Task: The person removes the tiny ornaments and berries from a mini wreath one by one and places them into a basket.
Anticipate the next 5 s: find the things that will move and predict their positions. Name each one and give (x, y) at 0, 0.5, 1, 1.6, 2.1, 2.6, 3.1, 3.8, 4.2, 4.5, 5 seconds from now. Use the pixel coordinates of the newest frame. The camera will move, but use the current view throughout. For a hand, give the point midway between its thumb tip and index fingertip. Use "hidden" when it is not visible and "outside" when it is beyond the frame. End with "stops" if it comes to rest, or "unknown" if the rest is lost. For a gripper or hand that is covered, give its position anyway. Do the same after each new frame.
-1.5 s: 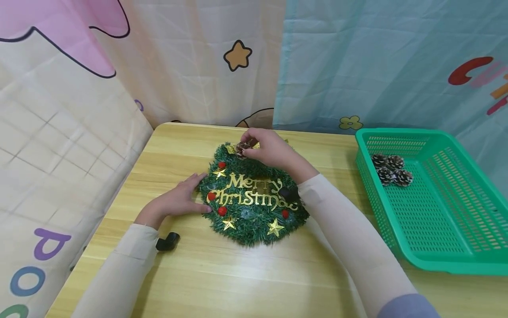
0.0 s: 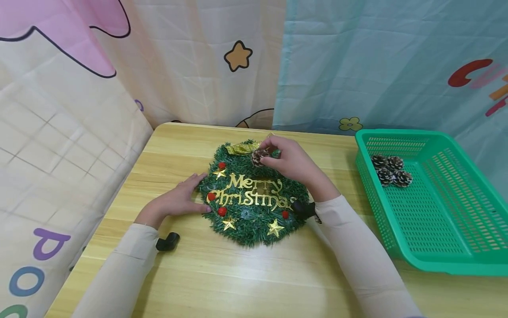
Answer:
small white-tipped pine cone: (260, 157) (263, 160) (263, 162) (265, 164) (266, 166) (268, 167) (269, 168) (271, 170) (273, 167) (274, 164) (275, 158)
right hand: (258, 155) (261, 158) (262, 160) (263, 162) (265, 165) (266, 167) (267, 168) (269, 170) (271, 167) (272, 164) (272, 156)

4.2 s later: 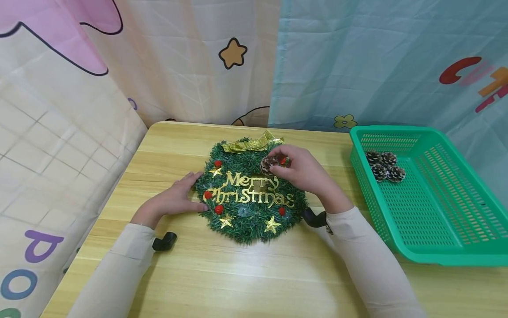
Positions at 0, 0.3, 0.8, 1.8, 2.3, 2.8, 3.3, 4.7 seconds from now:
small white-tipped pine cone: (269, 164) (270, 161) (271, 155) (277, 148) (281, 148) (284, 147) (290, 148) (324, 147)
right hand: (267, 164) (269, 161) (269, 153) (275, 147) (277, 149) (281, 149) (287, 149) (323, 145)

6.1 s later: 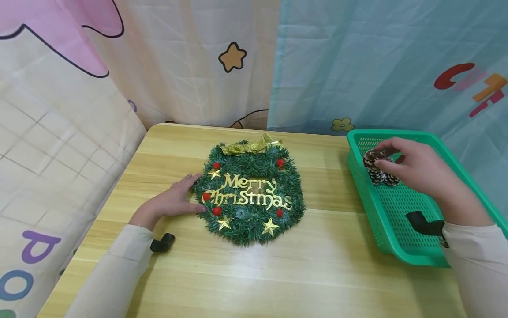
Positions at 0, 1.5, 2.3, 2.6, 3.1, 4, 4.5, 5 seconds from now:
small white-tipped pine cone: (375, 160) (393, 179) (390, 186) stops
right hand: (374, 157) (394, 177) (394, 185) (393, 186) (392, 185) (393, 181) (392, 176) (388, 172)

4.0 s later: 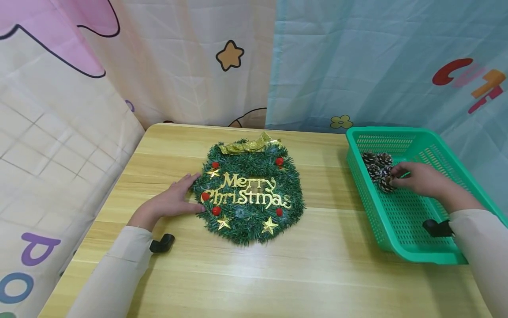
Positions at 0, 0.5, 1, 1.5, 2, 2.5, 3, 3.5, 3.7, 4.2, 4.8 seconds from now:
right hand: (392, 178) (391, 174) (387, 169) (387, 165) (380, 166) (371, 169) (357, 172) (335, 180) (326, 181) (313, 176) (295, 172)

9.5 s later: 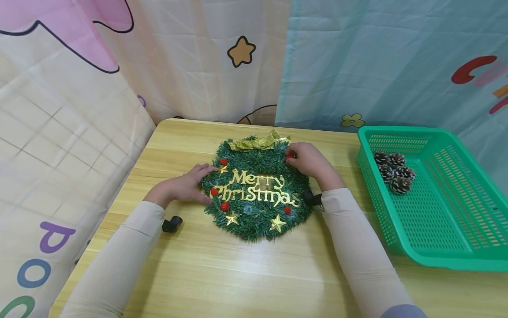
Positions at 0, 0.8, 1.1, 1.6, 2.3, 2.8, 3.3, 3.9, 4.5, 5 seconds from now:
small red berry: (289, 157) (290, 154) (291, 153) (292, 153) (290, 165) (287, 176) (290, 182) (307, 180) (332, 171) (354, 172)
right hand: (285, 160) (287, 157) (287, 156) (288, 156) (285, 169) (283, 179) (285, 186) (303, 183) (330, 176) (351, 178)

